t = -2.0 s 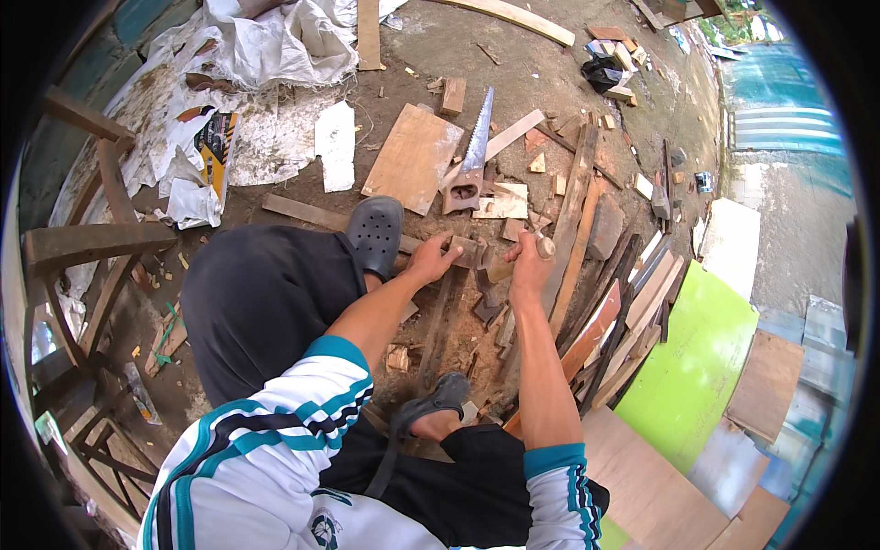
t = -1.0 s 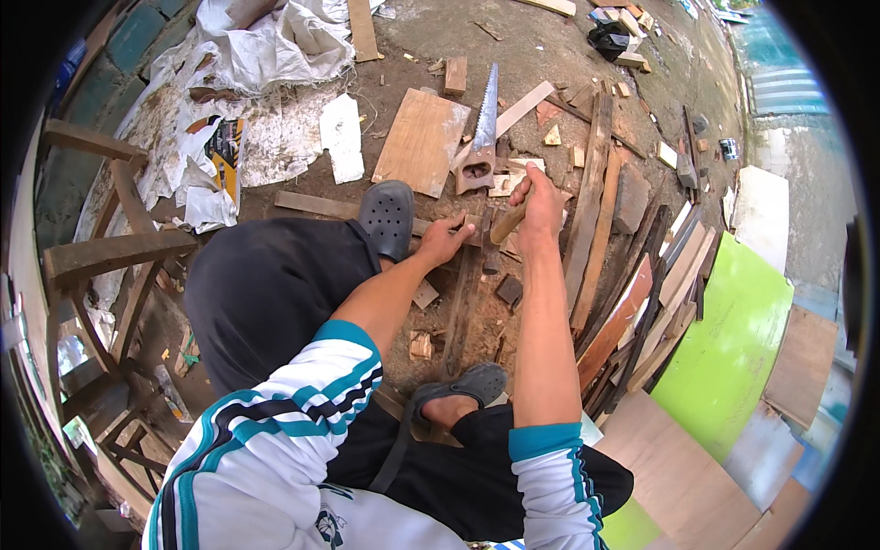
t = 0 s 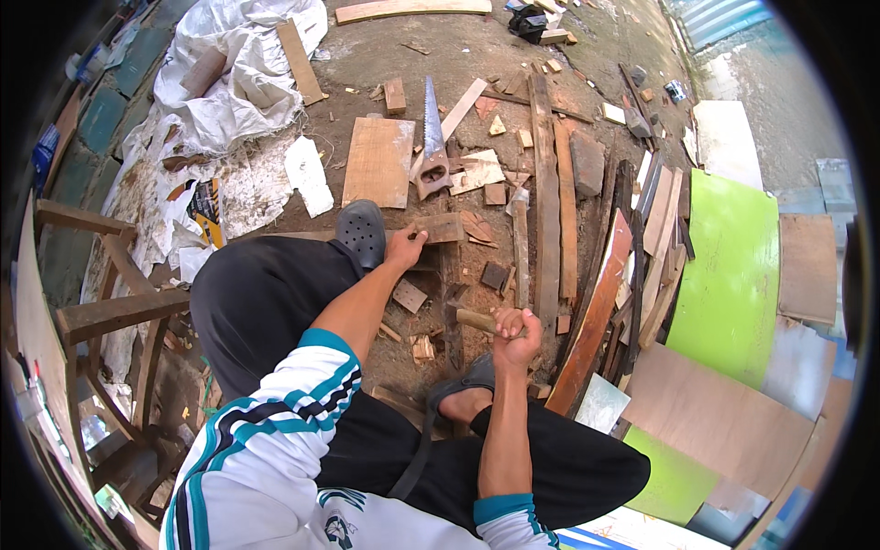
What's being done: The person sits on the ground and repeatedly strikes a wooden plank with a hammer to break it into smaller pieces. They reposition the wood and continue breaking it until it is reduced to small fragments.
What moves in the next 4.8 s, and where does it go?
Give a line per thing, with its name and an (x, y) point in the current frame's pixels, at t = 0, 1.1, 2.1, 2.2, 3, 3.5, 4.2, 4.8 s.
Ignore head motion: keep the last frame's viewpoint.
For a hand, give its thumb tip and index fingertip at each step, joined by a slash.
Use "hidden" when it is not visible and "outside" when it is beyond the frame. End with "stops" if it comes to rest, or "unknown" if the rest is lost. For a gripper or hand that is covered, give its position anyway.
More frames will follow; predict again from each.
claw hammer with wooden handle: (478, 322) (526, 388) (504, 403) (504, 399) (523, 407) (515, 407) (516, 378) (519, 376)
short rectangular wood block: (439, 228) (439, 228) (439, 228) (439, 228) (455, 250) (468, 296) (396, 355) (423, 374)
left hand: (427, 233)/(413, 225) (441, 259)/(421, 258) (416, 347)/(408, 352) (412, 349)/(402, 352) (441, 270)/(441, 232) (456, 318)/(450, 278) (400, 340)/(382, 318) (444, 293)/(425, 265)
right hand: (529, 311)/(519, 336) (595, 400)/(569, 423) (530, 378)/(511, 404) (533, 378)/(514, 404) (559, 395)/(537, 417) (556, 400)/(535, 421) (544, 365)/(519, 388) (539, 363)/(515, 386)

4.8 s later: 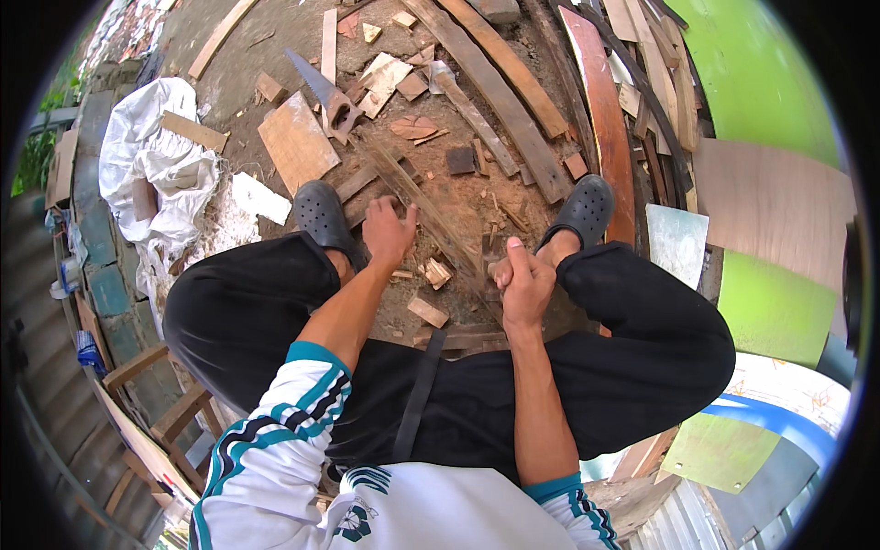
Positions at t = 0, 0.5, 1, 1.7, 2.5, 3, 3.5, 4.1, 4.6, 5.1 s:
claw hammer with wooden handle: (498, 268) (475, 274) (486, 283) (491, 307) (481, 294) (473, 281) (475, 286) (460, 281) (438, 237) (425, 199)
long weathered wooden plank: (430, 224) (423, 216) (435, 225) (456, 221) (450, 212) (442, 218) (440, 222) (448, 230) (438, 216) (438, 216)
left hand: (416, 210)/(385, 197) (412, 175)/(388, 176) (410, 188)/(392, 172) (475, 188)/(451, 193) (462, 178)/(449, 188) (433, 185)/(439, 190) (424, 190)/(427, 190) (427, 192)/(414, 195) (420, 193)/(417, 197) (393, 193)/(394, 163)
right hand: (515, 240)/(502, 281) (502, 245)/(497, 288) (527, 253)/(518, 296) (524, 277)/(516, 317) (514, 268)/(506, 308) (513, 256)/(503, 295) (519, 261)/(507, 302) (500, 233)/(497, 286) (457, 170)/(464, 212) (397, 121)/(406, 150)

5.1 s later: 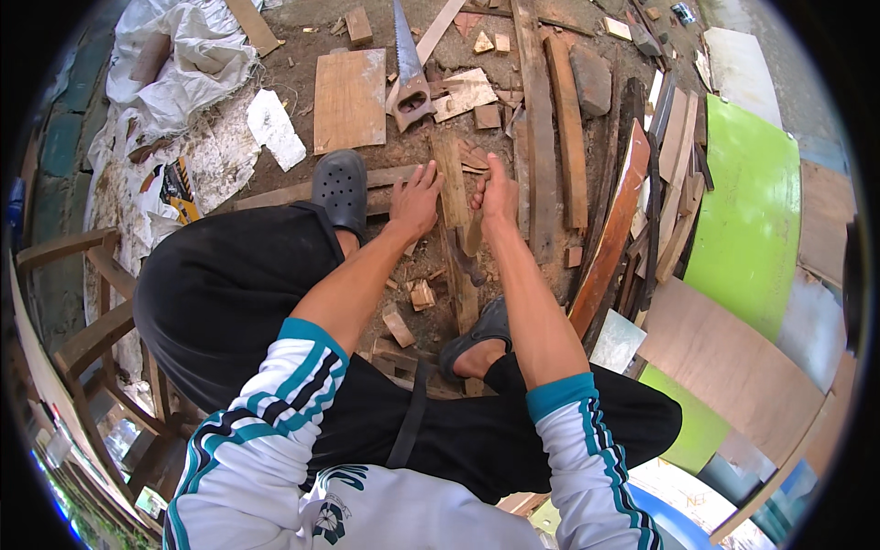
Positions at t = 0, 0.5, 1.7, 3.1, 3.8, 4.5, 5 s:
claw hammer with wooden handle: (474, 235) (477, 238) (483, 350) (497, 333) (489, 325) (531, 334) (515, 329)
long weathered wooden plank: (458, 247) (458, 247) (458, 247) (458, 247) (455, 250) (447, 275) (442, 269)
left hand: (426, 204)/(440, 176) (430, 195)/(442, 176) (438, 287)/(442, 282) (446, 233)/(445, 224) (454, 236)/(424, 225) (455, 232)/(412, 218) (453, 225)/(401, 216)
right hand: (491, 153)/(483, 183) (508, 183)/(497, 210) (540, 320)/(515, 358) (541, 303)/(513, 333) (540, 304)/(520, 322) (578, 331)/(554, 347) (568, 324)/(543, 342)

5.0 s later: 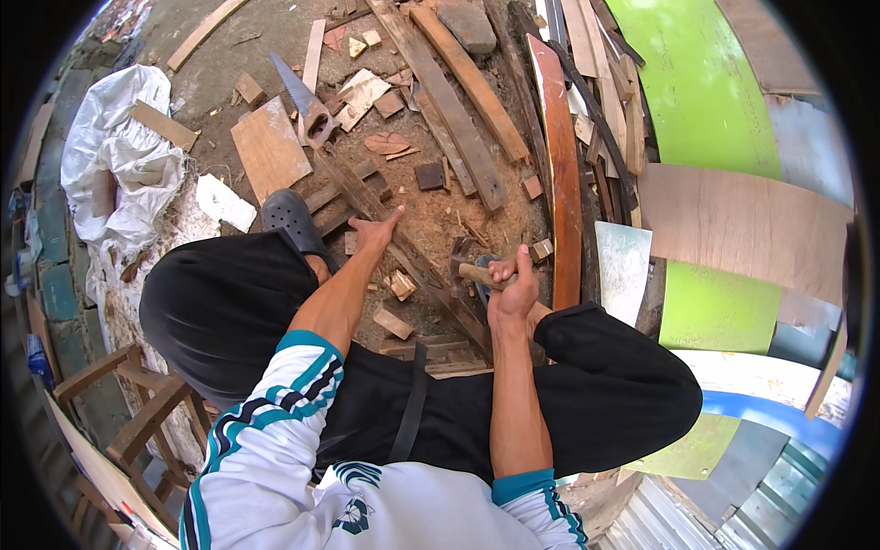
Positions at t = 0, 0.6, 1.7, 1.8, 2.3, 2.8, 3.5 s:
claw hammer with wooden handle: (477, 274) (477, 264) (417, 249) (417, 257) (424, 263) (416, 223) (410, 243)
long weathered wooden plank: (408, 254) (392, 237) (363, 229) (361, 229) (359, 224) stops
left hand: (399, 211)/(357, 226) (372, 180)/(321, 197) (352, 189)/(292, 195) (354, 190)/(293, 195) (359, 189)/(298, 197) (348, 175)/(299, 200) (350, 176)/(298, 199)
right hand: (529, 247)/(511, 275) (533, 246)/(514, 274) (434, 247)/(432, 250) (423, 269)/(430, 263) (417, 280)/(430, 288) (408, 247)/(418, 238) (417, 267)/(425, 263)

